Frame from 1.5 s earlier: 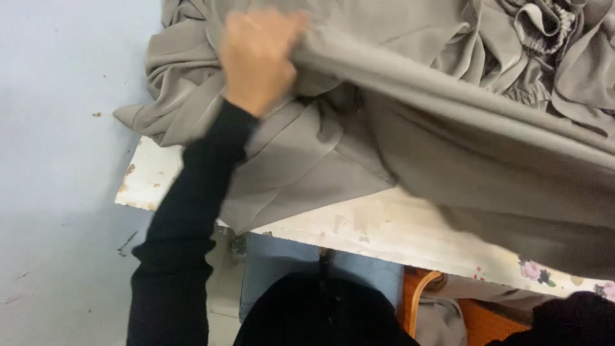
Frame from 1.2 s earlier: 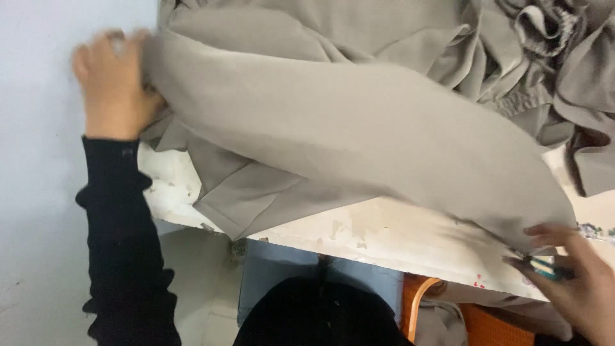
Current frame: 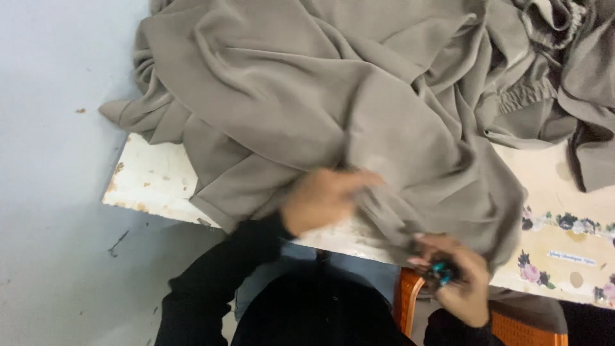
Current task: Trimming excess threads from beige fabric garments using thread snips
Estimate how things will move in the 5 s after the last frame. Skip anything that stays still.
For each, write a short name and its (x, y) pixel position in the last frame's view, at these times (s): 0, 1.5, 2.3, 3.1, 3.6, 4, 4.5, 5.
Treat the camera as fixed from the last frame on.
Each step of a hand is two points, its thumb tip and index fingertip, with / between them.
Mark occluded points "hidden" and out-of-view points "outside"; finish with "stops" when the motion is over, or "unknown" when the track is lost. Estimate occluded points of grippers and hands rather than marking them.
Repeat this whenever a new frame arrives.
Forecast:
beige elastic-waist trousers: (375, 135) (352, 142) (362, 188) (362, 184) (367, 185) (364, 186) (363, 189) (359, 189)
teal and black thread snips: (440, 271) (365, 316) (443, 125) (404, 133) (424, 127) (432, 125) (426, 142) (396, 169)
left hand: (344, 194)/(371, 186) (322, 175)/(368, 118) (388, 142)/(387, 134) (367, 98)/(370, 98) (380, 124)/(383, 115) (387, 128)/(392, 123) (387, 130)/(389, 133) (367, 114)/(374, 113)
right hand: (412, 266)/(416, 248) (360, 307)/(332, 296) (417, 123)/(446, 105) (386, 135)/(396, 107) (411, 130)/(425, 114) (418, 124)/(428, 115) (404, 136)/(416, 129) (403, 147)/(401, 156)

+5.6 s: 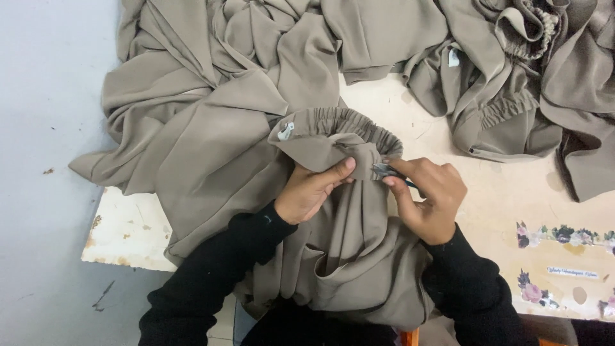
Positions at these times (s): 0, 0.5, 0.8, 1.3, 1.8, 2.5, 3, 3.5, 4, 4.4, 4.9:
teal and black thread snips: (394, 173) (391, 178) (390, 182) (383, 194) (403, 172) (399, 179) (401, 176) (409, 177) (394, 175) (398, 180) (405, 184)
left hand: (352, 162)/(354, 148) (352, 162)/(353, 144) (353, 161)/(355, 146) (360, 170)/(356, 147) (357, 172)/(342, 148) (359, 176)/(346, 145) (367, 176)/(355, 149) (358, 171)/(351, 154) (362, 171)/(358, 152) (362, 173)/(358, 154) (363, 177)/(353, 149)
right hand: (383, 173)/(387, 162) (384, 181)/(395, 169) (384, 183)/(395, 167) (393, 178)/(389, 176) (383, 177)/(396, 160) (379, 176)/(387, 163) (384, 171)/(385, 167) (386, 175)/(395, 167) (380, 175)/(396, 163) (381, 178)/(386, 169) (376, 188)/(389, 166)

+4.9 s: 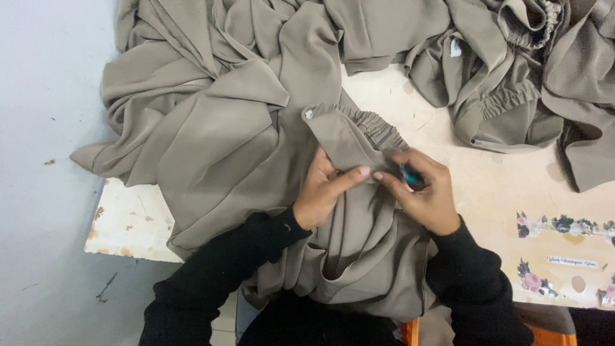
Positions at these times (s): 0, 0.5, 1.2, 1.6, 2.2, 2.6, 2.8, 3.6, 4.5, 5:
teal and black thread snips: (407, 173) (428, 178) (380, 152) (379, 156) (404, 147) (388, 153) (391, 154) (377, 169) (376, 153) (383, 155)
left hand: (365, 166)/(355, 139) (349, 158)/(358, 137) (359, 162)/(348, 171) (365, 165)/(350, 164) (326, 142)/(335, 119) (341, 162)/(351, 139) (342, 163)/(354, 139) (338, 151)/(360, 140) (349, 161)/(357, 162) (358, 156)/(359, 136)
right hand: (378, 177)/(391, 155) (390, 195)/(391, 174) (371, 154)/(376, 143) (374, 155)/(375, 148) (382, 149)/(394, 130) (371, 156)/(377, 142) (374, 153)/(379, 144) (365, 170)/(370, 161) (375, 153)/(380, 146) (377, 154)/(380, 146)

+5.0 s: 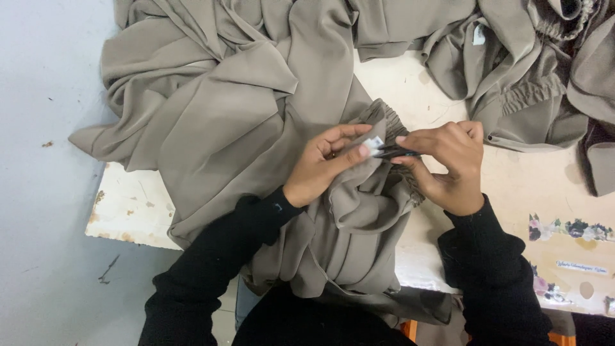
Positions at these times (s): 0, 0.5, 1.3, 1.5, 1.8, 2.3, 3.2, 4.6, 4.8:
teal and black thread snips: (396, 152) (399, 150) (389, 156) (387, 155) (421, 152) (419, 145) (400, 150) (396, 154) (394, 155)
left hand: (369, 152)/(371, 130) (365, 144)/(368, 129) (364, 144)/(366, 131) (363, 144)/(366, 130) (357, 142)/(368, 133) (368, 147)/(348, 144) (354, 128)/(341, 137) (356, 137)/(341, 140) (354, 136)/(336, 137)
right hand: (390, 151)/(393, 143) (393, 148)/(399, 135) (382, 157)/(387, 148) (382, 154)/(387, 147) (387, 154)/(413, 117) (394, 147)/(402, 126) (389, 151)/(399, 140) (382, 157)/(390, 145) (382, 157)/(388, 147)

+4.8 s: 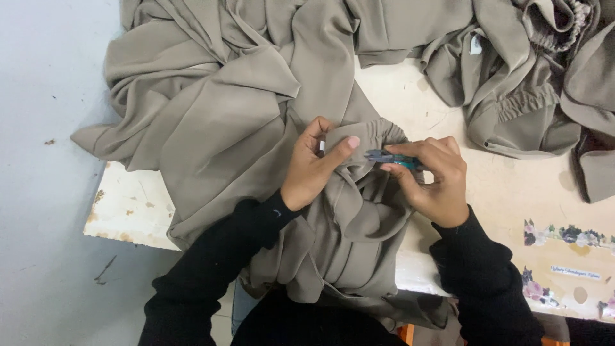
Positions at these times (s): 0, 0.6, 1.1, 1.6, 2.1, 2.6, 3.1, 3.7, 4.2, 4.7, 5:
beige elastic-waist trousers: (344, 229) (340, 229) (342, 226) (339, 228) (339, 233) (340, 241) (340, 245) (344, 237) stops
teal and black thread snips: (394, 160) (366, 169) (417, 157) (398, 159) (404, 165) (410, 171) (426, 168) (398, 207) (420, 163) (408, 172) (406, 172)
left hand: (355, 140)/(338, 141) (353, 140)/(341, 141) (365, 159)/(351, 141) (365, 159)/(357, 167) (361, 195)/(343, 198) (351, 216)/(338, 213) (346, 222)/(336, 216) (376, 171)/(382, 169) (355, 184)/(371, 186) (358, 187)/(374, 187) (364, 192)/(377, 186)
right hand: (382, 161)/(388, 152) (369, 166)/(372, 162) (391, 157)/(408, 143) (381, 159)/(394, 149) (385, 168)/(397, 158) (386, 183)/(396, 154) (399, 184)/(405, 160) (386, 188)/(386, 189) (398, 174)/(408, 152) (390, 167)/(403, 164) (391, 167)/(410, 168)

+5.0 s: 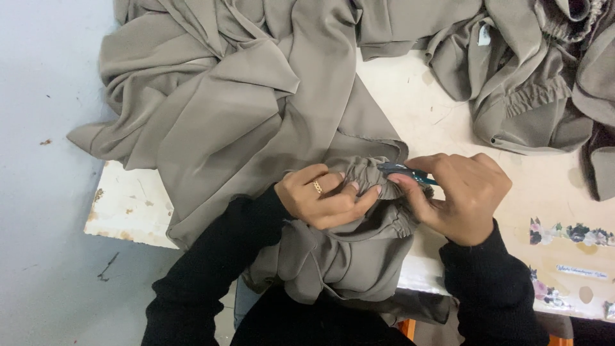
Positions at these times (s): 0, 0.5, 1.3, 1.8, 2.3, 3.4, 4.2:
beige elastic-waist trousers: (341, 240) (344, 242) (345, 247) (338, 230) (337, 227) stops
teal and black thread snips: (408, 173) (423, 171) (416, 181) (426, 173) (413, 152) (401, 169) (398, 172)
left hand: (365, 195)/(378, 189) (367, 205)/(379, 201) (371, 219)/(377, 213) (350, 149)/(359, 135) (341, 140)/(351, 137) (342, 147)/(345, 144) (343, 149)/(349, 147)
right hand: (394, 169)/(413, 169) (397, 173)/(414, 166) (397, 192)/(401, 176) (402, 183)/(402, 140) (401, 165)/(410, 142) (384, 170)/(389, 159) (383, 177)/(388, 162)

